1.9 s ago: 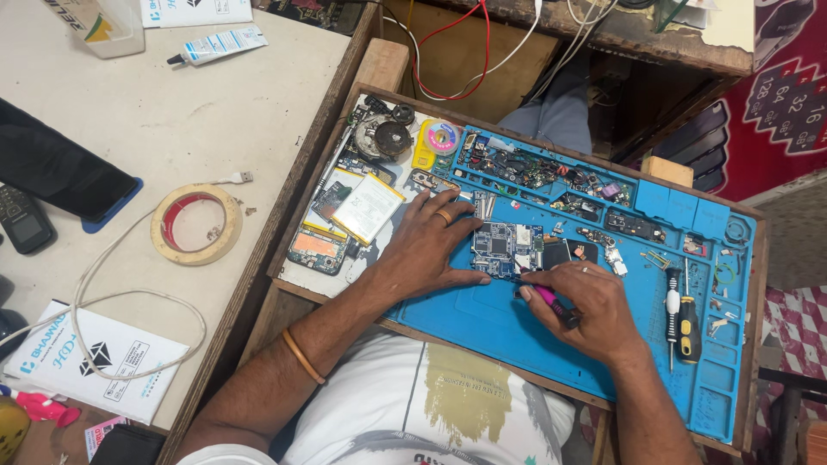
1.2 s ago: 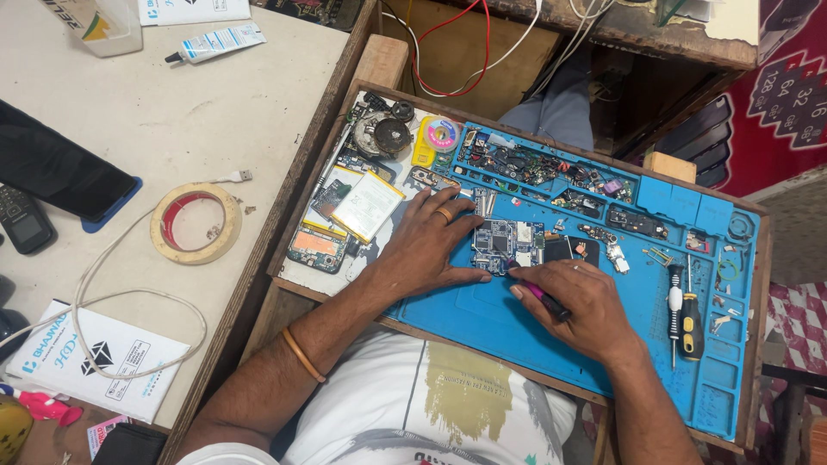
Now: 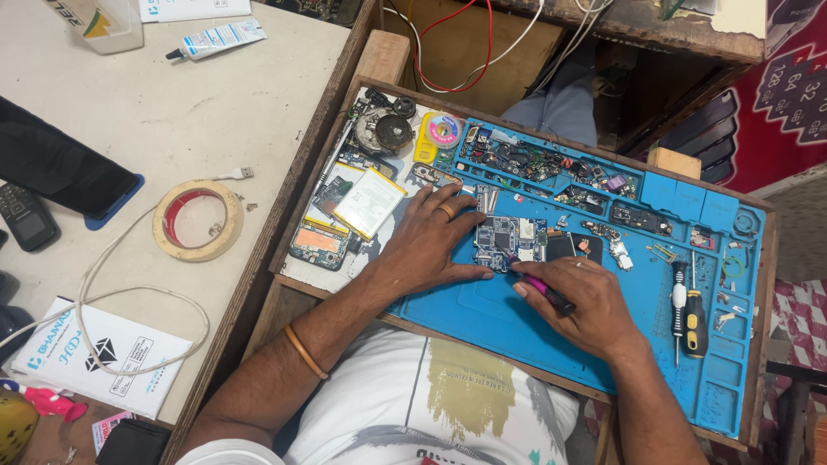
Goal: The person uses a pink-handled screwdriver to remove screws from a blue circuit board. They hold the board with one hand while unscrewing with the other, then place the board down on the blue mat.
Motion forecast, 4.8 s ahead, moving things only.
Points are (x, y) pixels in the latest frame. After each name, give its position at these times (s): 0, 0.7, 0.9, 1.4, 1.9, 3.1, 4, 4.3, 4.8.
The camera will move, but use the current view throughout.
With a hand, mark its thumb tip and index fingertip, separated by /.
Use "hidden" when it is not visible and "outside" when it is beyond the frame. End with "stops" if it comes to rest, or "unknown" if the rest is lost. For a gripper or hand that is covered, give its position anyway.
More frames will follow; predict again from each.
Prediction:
pink-handled screwdriver: (540, 287) (560, 278) (553, 274) (542, 276) (540, 282) (547, 274) (551, 279) (556, 277) (567, 273)
right hand: (518, 293)/(517, 268) (535, 272)/(538, 261) (530, 274)/(536, 257) (520, 281)/(524, 255) (517, 287)/(520, 263) (524, 276)/(527, 255) (525, 277)/(530, 261) (531, 276)/(535, 262) (542, 264)/(546, 254)

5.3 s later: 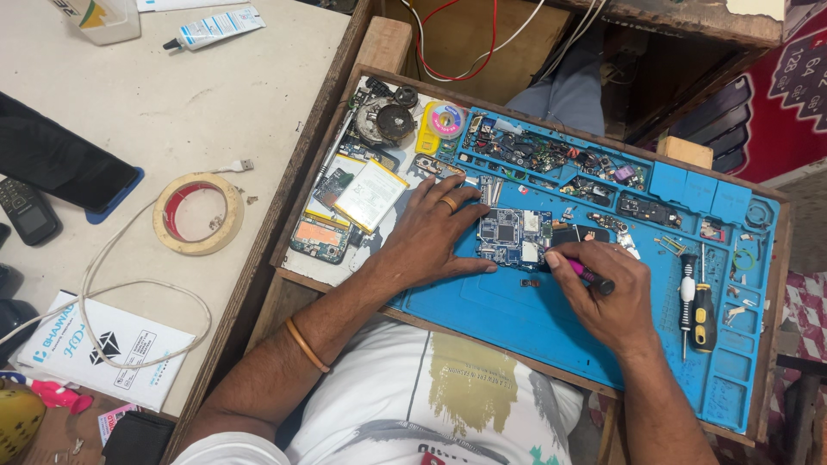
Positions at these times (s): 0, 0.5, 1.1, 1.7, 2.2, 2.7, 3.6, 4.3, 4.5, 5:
pink-handled screwdriver: (578, 269) (562, 273) (559, 274) (563, 272) (563, 271) (563, 269) (562, 265) (553, 265) (553, 265) (547, 271)
right hand: (550, 257)/(556, 253) (536, 269)/(540, 256) (532, 272)/(534, 257) (535, 270)/(537, 255) (536, 270)/(538, 252) (538, 266)/(541, 250) (537, 262)/(542, 245) (530, 267)/(533, 245) (530, 268)/(533, 246) (525, 274)/(526, 249)

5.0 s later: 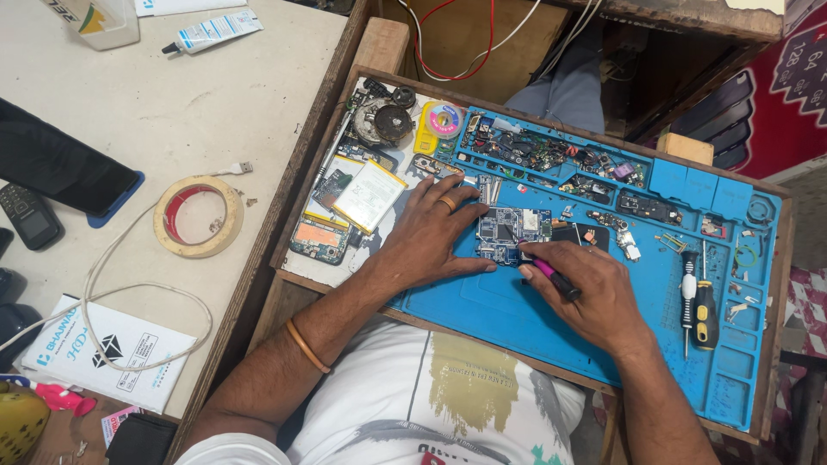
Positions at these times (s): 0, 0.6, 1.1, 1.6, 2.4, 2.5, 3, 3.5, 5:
pink-handled screwdriver: (547, 270) (564, 270) (560, 272) (562, 271) (557, 268) (560, 268) (558, 270) (560, 270) (554, 275)

